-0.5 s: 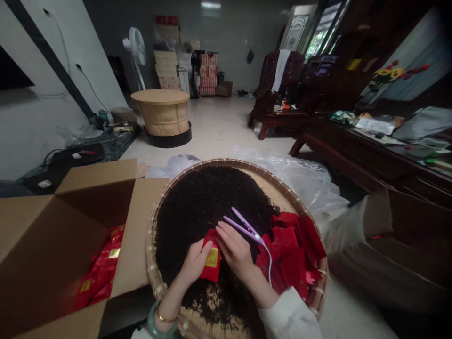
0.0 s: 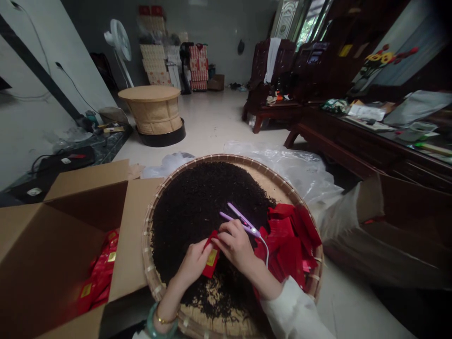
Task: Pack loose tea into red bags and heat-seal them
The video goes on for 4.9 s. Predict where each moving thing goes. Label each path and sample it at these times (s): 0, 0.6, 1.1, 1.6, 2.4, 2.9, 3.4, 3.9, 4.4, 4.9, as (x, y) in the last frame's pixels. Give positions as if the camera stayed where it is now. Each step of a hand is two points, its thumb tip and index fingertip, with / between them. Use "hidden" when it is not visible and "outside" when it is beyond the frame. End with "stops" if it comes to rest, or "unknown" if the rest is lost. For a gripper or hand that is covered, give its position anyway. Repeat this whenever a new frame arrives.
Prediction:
red bag with gold label: (210, 256) (209, 254) (212, 250) (210, 240) (206, 244) (200, 243) (177, 238) (169, 241) stops
left hand: (215, 243)/(218, 247) (212, 245)/(213, 248) (207, 242)/(208, 244) (206, 251)/(214, 235) (194, 252)/(204, 230) (196, 249)/(203, 230) (182, 237)/(175, 224) (175, 236)/(163, 225) (177, 235)/(166, 225) (179, 235)/(168, 225)
right hand: (215, 237)/(215, 240) (215, 257)/(208, 259) (208, 255)/(203, 263) (218, 236)/(203, 236) (214, 229)/(204, 244) (200, 235)/(187, 245) (202, 260)/(200, 224) (173, 233)/(167, 211) (182, 223)/(183, 210) (184, 223)/(183, 216)

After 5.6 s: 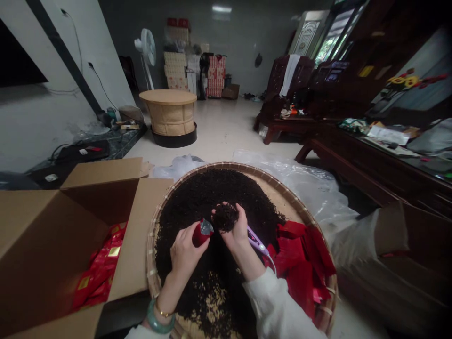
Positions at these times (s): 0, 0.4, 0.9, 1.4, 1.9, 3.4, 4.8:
red bag with gold label: (201, 234) (198, 235) (199, 235) (194, 237) (196, 239) (208, 245) (215, 258)
handful of dark tea leaves: (225, 217) (212, 222) hidden hidden hidden hidden hidden
left hand: (204, 236)/(200, 222) (201, 238)/(198, 223) (201, 237)/(196, 222) (202, 235)/(193, 221) (205, 238)/(190, 217) (213, 262)/(212, 244) (218, 280)/(217, 257)
right hand: (234, 203)/(227, 204) (222, 209)/(210, 209) (213, 234)/(198, 223) (218, 222)/(214, 217) (206, 235)/(203, 236) (213, 234)/(209, 237) (225, 258)/(219, 256)

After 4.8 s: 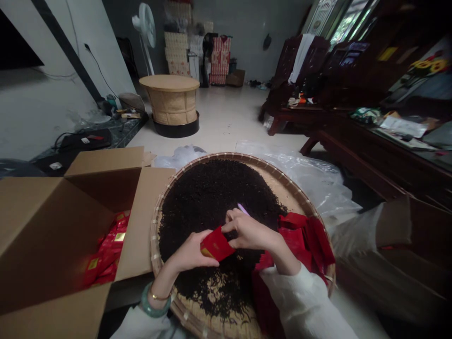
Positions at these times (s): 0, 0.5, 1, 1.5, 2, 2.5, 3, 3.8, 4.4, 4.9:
red bag with gold label: (216, 246) (213, 243) (205, 246) (210, 245) (212, 245) (210, 247) (213, 248) stops
left hand: (219, 266)/(218, 244) (218, 259)/(215, 241) (216, 253)/(213, 241) (218, 254)/(213, 242) (223, 250)/(216, 240) (217, 237)/(215, 230) (209, 229)/(216, 232) (219, 239)/(218, 236) (224, 243)/(220, 236) (224, 244)/(221, 237)
right hand: (226, 245)/(220, 243) (226, 239)/(220, 238) (221, 242)/(215, 228) (214, 255)/(216, 246) (217, 248)/(219, 243) (217, 235)/(217, 220) (217, 233)/(223, 234) (215, 235)/(223, 239) (240, 224)/(242, 207) (237, 227)/(239, 209)

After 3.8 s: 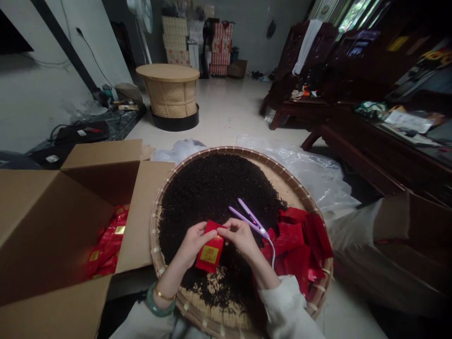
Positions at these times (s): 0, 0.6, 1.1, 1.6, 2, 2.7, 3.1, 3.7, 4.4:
purple heat sealer: (251, 219) (242, 212) (242, 212) (227, 230) (223, 231) (224, 228) (223, 229) (229, 225) (224, 227)
left hand: (220, 233)/(218, 230) (224, 237)/(220, 230) (225, 238)/(221, 231) (226, 243)/(223, 233) (226, 245)/(222, 239) (215, 224)/(219, 222) (215, 224)/(218, 224) (226, 243)/(224, 232) (218, 228)/(219, 221)
right hand: (216, 229)/(223, 233) (240, 218)/(242, 202) (237, 221)/(240, 203) (225, 239)/(220, 220) (219, 237)/(214, 230) (220, 236)/(216, 228) (219, 235)/(214, 229) (226, 234)/(222, 220) (221, 235)/(216, 224)

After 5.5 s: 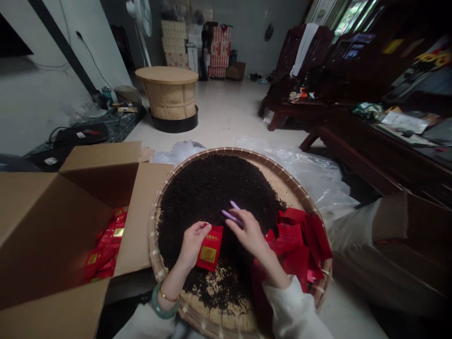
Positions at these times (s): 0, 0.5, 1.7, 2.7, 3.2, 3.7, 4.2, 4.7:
red bag with gold label: (210, 248) (209, 251) (88, 221) hidden hidden hidden hidden hidden
red bag with gold label: hidden hidden hidden (229, 234) (212, 256) (209, 261) (176, 231) (175, 231)
red bag with gold label: hidden hidden hidden hidden hidden hidden (207, 246) (217, 243)
left hand: (213, 226)/(210, 228) (210, 223)/(209, 233) (83, 225)/(107, 201) (213, 230)/(211, 223) (217, 240)/(221, 230) (217, 241)/(221, 232) (182, 222)/(167, 205) (212, 240)/(216, 239)
right hand: (226, 221)/(228, 212) (215, 226)/(213, 232) (274, 233)/(271, 234) (247, 243)/(245, 239) (220, 247)/(223, 222) (217, 238)/(218, 239) (224, 238)/(218, 236) (217, 243)/(214, 245)

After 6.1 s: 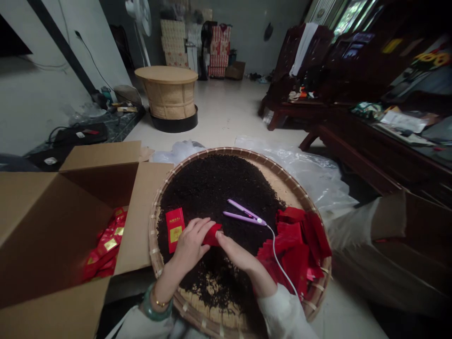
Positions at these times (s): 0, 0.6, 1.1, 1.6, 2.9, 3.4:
red bag with gold label: (210, 234) (187, 224) (185, 222) (191, 224) (206, 223) (203, 222)
left hand: (203, 243)/(215, 223) (191, 225)/(187, 210) (191, 225)/(182, 206) (195, 226)/(190, 209) (207, 229)/(200, 202) (207, 228)/(199, 203)
right hand: (215, 232)/(199, 234) (198, 242)/(201, 206) (195, 232)/(194, 223) (224, 198)/(220, 199) (216, 219)/(208, 213) (212, 222)/(204, 208)

